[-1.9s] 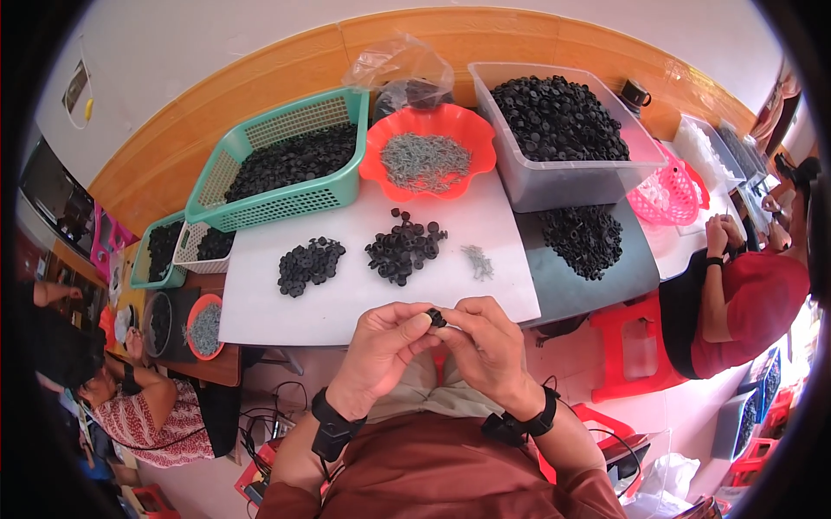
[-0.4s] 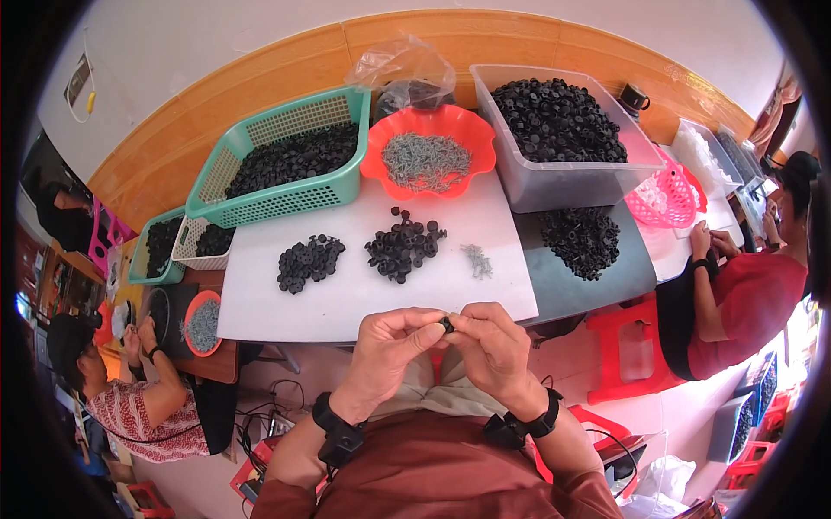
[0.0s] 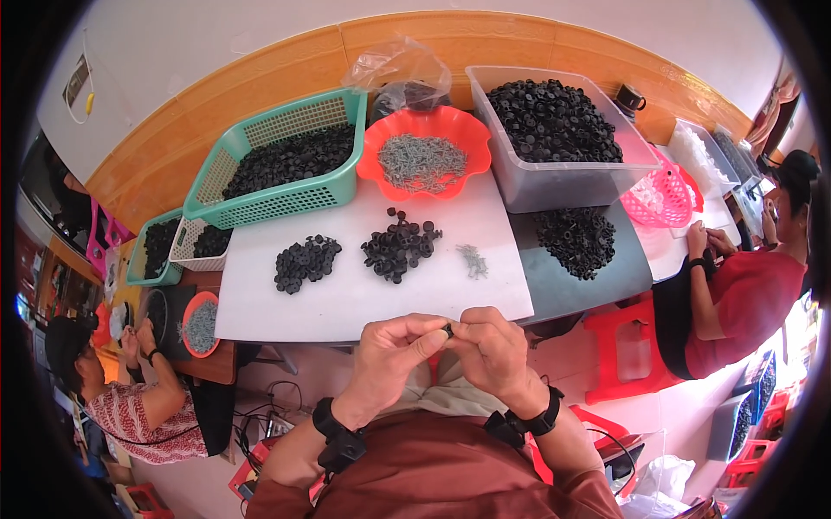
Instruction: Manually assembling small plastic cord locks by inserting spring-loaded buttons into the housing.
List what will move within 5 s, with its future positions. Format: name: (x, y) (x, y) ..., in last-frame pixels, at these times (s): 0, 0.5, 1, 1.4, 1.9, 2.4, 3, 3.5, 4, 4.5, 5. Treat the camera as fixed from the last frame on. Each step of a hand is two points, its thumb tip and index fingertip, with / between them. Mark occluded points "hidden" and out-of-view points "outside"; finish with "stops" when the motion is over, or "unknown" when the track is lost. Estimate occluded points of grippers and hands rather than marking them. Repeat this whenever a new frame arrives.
black plastic cord lock: (448, 330) (432, 324) (392, 290) hidden hidden hidden hidden hidden hidden hidden hidden
left hand: (438, 336)/(448, 322) (420, 329)/(427, 315) (384, 295)/(388, 281) (282, 185)/(279, 177) (287, 218)/(284, 207) (383, 282)/(380, 265) (384, 276)/(383, 267) (384, 282)/(381, 273) (382, 282)/(381, 267) (378, 283)/(381, 272) (395, 301)/(392, 293)
right hand: (445, 337)/(455, 327) (434, 341)/(442, 320) (449, 322)/(453, 312) (449, 320)/(453, 315) (452, 317)/(456, 313) (449, 317)/(452, 313) (448, 318)/(451, 314) (449, 318)/(453, 315) (449, 319)/(453, 315) (460, 314)/(462, 310) (487, 277)/(488, 269)

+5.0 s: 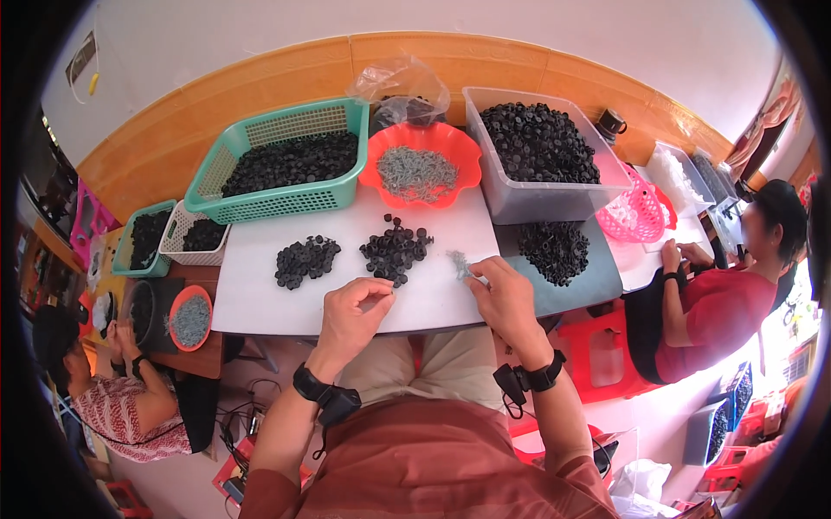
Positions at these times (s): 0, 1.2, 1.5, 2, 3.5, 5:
small black plastic button: hidden hidden hidden (401, 301) (428, 323) (433, 330)
small metal spring: hidden (468, 282) (474, 281) (455, 291) (436, 316) (439, 328)
left hand: (389, 299)/(388, 291) (394, 309)/(391, 302) (392, 307)/(391, 300) (397, 309)/(400, 296) (424, 331)/(430, 317) (428, 338)/(432, 324)
right hand: (473, 281)/(474, 273) (474, 289)/(474, 283) (478, 289)/(477, 281) (460, 296)/(449, 280) (444, 322)/(446, 308) (445, 334)/(447, 325)

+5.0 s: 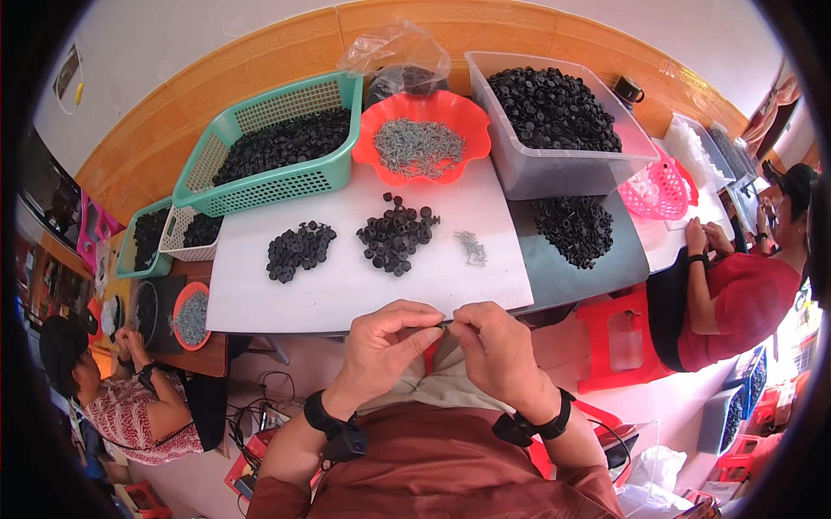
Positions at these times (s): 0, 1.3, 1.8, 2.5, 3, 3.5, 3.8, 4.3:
small black plastic button: (441, 324) (451, 324) (455, 324) (461, 326) (456, 333) stops
small metal spring: (448, 322) (457, 323) (459, 322) (462, 324) (461, 331) (461, 334) (462, 336) hidden
left hand: (435, 334)/(441, 318) (447, 334)/(450, 318) (451, 336)/(453, 318) (454, 336)/(460, 324) (448, 336)/(454, 322) (442, 334)/(453, 320) (444, 337)/(454, 322) (449, 341)/(456, 329)
right hand: (455, 329)/(457, 319) (466, 326)/(458, 321) (472, 328)/(457, 329) (471, 332)/(464, 328) (471, 335)/(471, 328) (468, 340)/(470, 331) (469, 341)/(471, 333) (462, 340)/(467, 331)

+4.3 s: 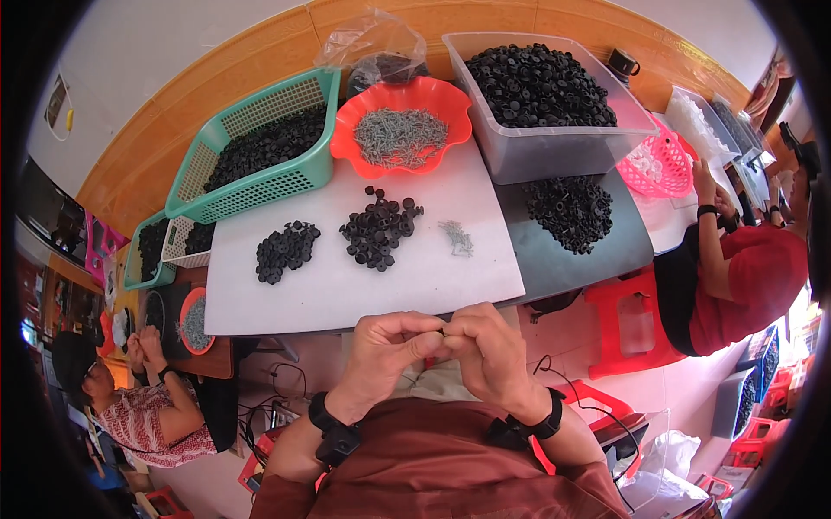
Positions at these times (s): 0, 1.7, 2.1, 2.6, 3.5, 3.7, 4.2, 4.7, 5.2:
small black plastic button: (441, 332) (444, 338) (442, 333) (443, 329) (406, 328) (402, 327) (385, 322) (388, 318) (392, 319)
small metal spring: hidden hidden hidden hidden (409, 325) (404, 324) (388, 320) (389, 315) hidden
round black plastic housing: hidden hidden hidden hidden (411, 227) (415, 237) (416, 261) (416, 270) (416, 270)
left hand: (434, 337)/(441, 324) (435, 346)/(445, 331) (432, 340)/(444, 326) (431, 339)/(436, 326) (398, 335)/(399, 319) (395, 335)/(396, 321) (383, 331)/(385, 308) (376, 320)/(380, 303) (376, 320)/(381, 306)
right hand: (446, 336)/(449, 328) (445, 341)/(451, 332) (445, 336)/(450, 329) (450, 332)/(444, 320) (414, 241)/(417, 223) (416, 247)/(420, 233) (416, 271)/(420, 253) (423, 303)/(426, 283) (400, 335)/(398, 310)

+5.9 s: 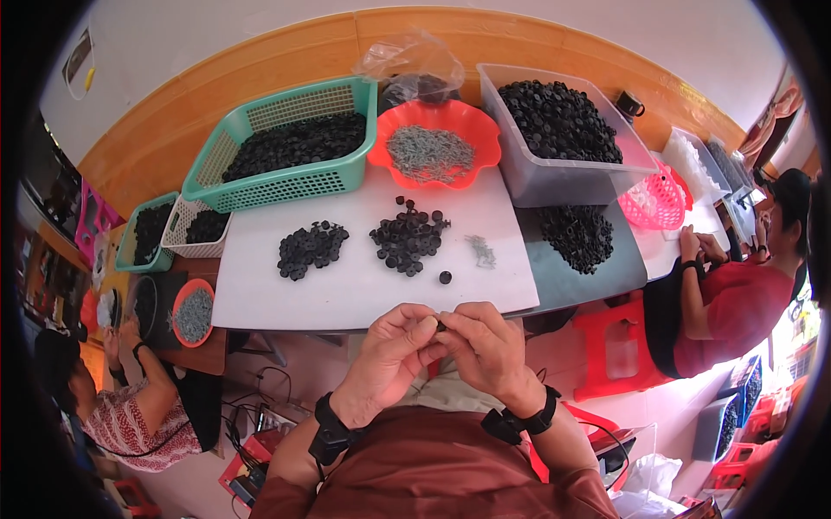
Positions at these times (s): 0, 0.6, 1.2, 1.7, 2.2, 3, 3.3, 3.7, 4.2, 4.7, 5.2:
small black plastic button: (440, 324) (491, 319) (504, 320) (508, 313) (496, 311) (480, 312) (477, 315) (477, 319) (480, 319) (481, 319) (480, 326)
round black plastic housing: (445, 276) (448, 276) (445, 280) (455, 295) (463, 302) (468, 310) (471, 312) (473, 316) (478, 316) (478, 316) (479, 325)
left hand: (424, 324)/(429, 313) (445, 301)/(443, 277) (444, 289)/(443, 271) (456, 303)/(457, 287) (457, 305)/(462, 292) (452, 312)/(465, 300) (455, 314)/(467, 302) (459, 319)/(467, 308) (464, 320)/(473, 308) (467, 323)/(475, 310) (467, 331)/(473, 320)
right hand: (443, 335)/(445, 315) (490, 324)/(495, 309) (498, 327)/(510, 310) (502, 320)/(510, 304) (490, 318)/(499, 301) (476, 321)/(484, 304) (474, 325)/(481, 306) (476, 329)/(484, 308) (479, 328)/(489, 308) (482, 327)/(489, 308) (481, 332)/(489, 316)

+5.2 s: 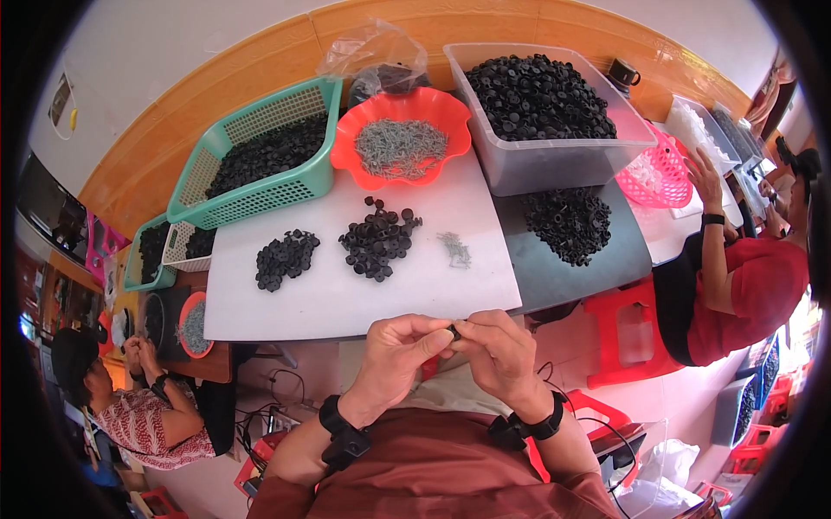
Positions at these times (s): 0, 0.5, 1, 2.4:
small black plastic button: (454, 332) (453, 334) (450, 349) hidden
round black plastic housing: (452, 331) (450, 332) (446, 347) hidden
left hand: (441, 338)/(448, 325) (444, 339)/(450, 331) (435, 350)/(431, 339) (232, 207)/(226, 187)
right hand: (457, 337)/(460, 323) (450, 345)/(457, 328) (438, 356)/(434, 338) (477, 345)/(479, 326)

